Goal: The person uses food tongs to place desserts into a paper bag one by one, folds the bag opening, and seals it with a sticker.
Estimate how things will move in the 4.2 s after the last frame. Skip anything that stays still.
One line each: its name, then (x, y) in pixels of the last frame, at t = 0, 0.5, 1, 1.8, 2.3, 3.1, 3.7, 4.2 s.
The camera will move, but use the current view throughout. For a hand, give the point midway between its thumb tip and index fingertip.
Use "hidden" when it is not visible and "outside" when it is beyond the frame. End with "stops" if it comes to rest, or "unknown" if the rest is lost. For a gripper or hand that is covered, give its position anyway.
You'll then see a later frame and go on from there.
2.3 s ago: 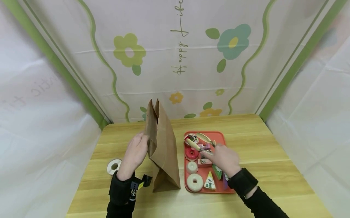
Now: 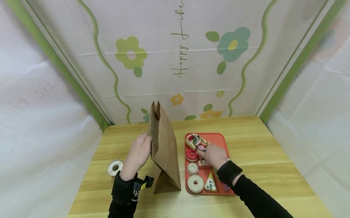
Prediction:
cream-tipped food tongs: (200, 145) (201, 145) (202, 145) (206, 143) (201, 128) (168, 123) (177, 119) (181, 119)
cupcake with strawberry topping: (194, 140) (194, 141) (196, 139) (200, 134) (194, 117) (154, 112) (166, 120) hidden
left hand: (152, 137) (153, 137) (153, 138) (154, 137) (152, 137) (148, 135) (142, 134) (132, 142)
right hand: (203, 157) (204, 157) (206, 158) (211, 156) (207, 142) (176, 133) (188, 130) (191, 131)

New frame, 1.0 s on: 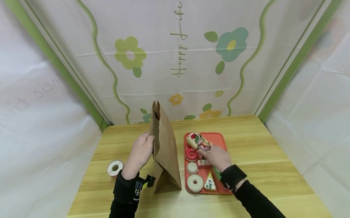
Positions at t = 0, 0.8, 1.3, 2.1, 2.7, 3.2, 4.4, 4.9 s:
cream-tipped food tongs: (202, 145) (205, 142) (201, 128) (168, 122) (177, 118) (181, 118) (222, 141) (226, 143)
brown paper bag: (165, 149) (165, 149) (165, 148) (163, 150) (161, 150) (158, 149) stops
cupcake with strawberry topping: (195, 139) (200, 133) (193, 117) (154, 112) (166, 119) hidden hidden hidden
left hand: (153, 138) (153, 137) (152, 137) (148, 135) (142, 134) (132, 142) (142, 137) (142, 138)
right hand: (205, 157) (210, 155) (206, 141) (176, 132) (187, 130) (191, 130) (227, 157) (231, 158)

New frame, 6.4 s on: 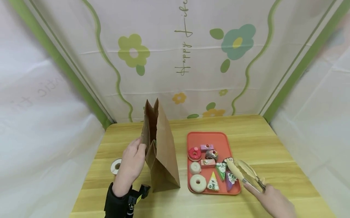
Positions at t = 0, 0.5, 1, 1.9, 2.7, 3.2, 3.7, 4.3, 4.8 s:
cream-tipped food tongs: (248, 177) (247, 176) (242, 170) (238, 166) (238, 165) (237, 166) (239, 161) (239, 156) (235, 153)
chocolate cake slice: (229, 162) (229, 162) (229, 162) (228, 157) (228, 156) (228, 155) (230, 150) (228, 145) (225, 142)
green cake slice: (221, 170) (221, 170) (221, 166) (222, 163) (222, 163) (221, 163) (221, 161) (222, 159) (223, 159)
purple cake slice: (231, 180) (231, 180) (230, 179) (229, 176) (228, 176) (228, 177) (229, 174) stops
right hand: (255, 194) (255, 192) (248, 185) (242, 181) (243, 180) (243, 181) (245, 177) (244, 172) (242, 165)

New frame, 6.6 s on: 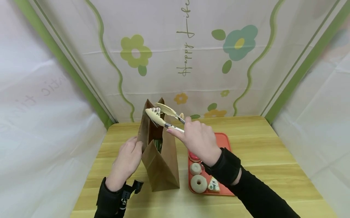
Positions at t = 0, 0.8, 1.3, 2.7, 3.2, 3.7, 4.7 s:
cream-tipped food tongs: (170, 119) (195, 125) (224, 146) (215, 141) (213, 142) (214, 144) (224, 142)
pink rectangular cake with cherry: (207, 147) (207, 147) (207, 147) (207, 145) (206, 144) (205, 143) (212, 132)
right hand: (179, 132) (203, 141) (231, 156) (220, 144) (217, 147) (219, 151) (229, 156)

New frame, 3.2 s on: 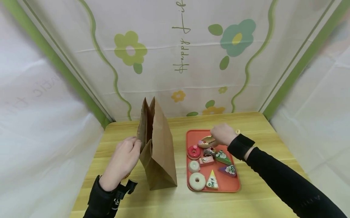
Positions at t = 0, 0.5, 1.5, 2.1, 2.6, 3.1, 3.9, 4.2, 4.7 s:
cream-tipped food tongs: (211, 140) (213, 142) (222, 140) (214, 126) (169, 120) (170, 124) (179, 124) (182, 124) (170, 124)
pink rectangular cake with cherry: (205, 142) (203, 141) (210, 130) (201, 112) (146, 106) (154, 115) (155, 141) (155, 141) hidden
left hand: (137, 147) (135, 148) (136, 148) (137, 147) (137, 148) (131, 148) (123, 148) (114, 151) (128, 148)
right hand: (215, 145) (218, 149) (228, 154) (222, 144) (178, 135) (180, 138) (189, 138) (193, 138) (181, 130)

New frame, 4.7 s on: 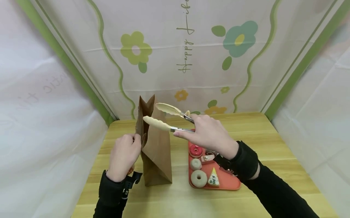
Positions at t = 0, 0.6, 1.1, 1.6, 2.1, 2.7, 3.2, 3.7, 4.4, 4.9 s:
cream-tipped food tongs: (174, 121) (223, 131) (238, 154) (237, 158) (235, 160) (235, 157) (234, 157) (233, 156) (232, 156) (230, 153)
green cake slice: (223, 155) (223, 155) (223, 155) (224, 155) (223, 154) (225, 147) (224, 145) (225, 143) (224, 142) (222, 139)
left hand: (133, 143) (134, 128) (137, 125) (137, 127) stops
right hand: (184, 127) (229, 138) (243, 160) (244, 165) (242, 166) (242, 165) (239, 170) (238, 170) (237, 169) (235, 167)

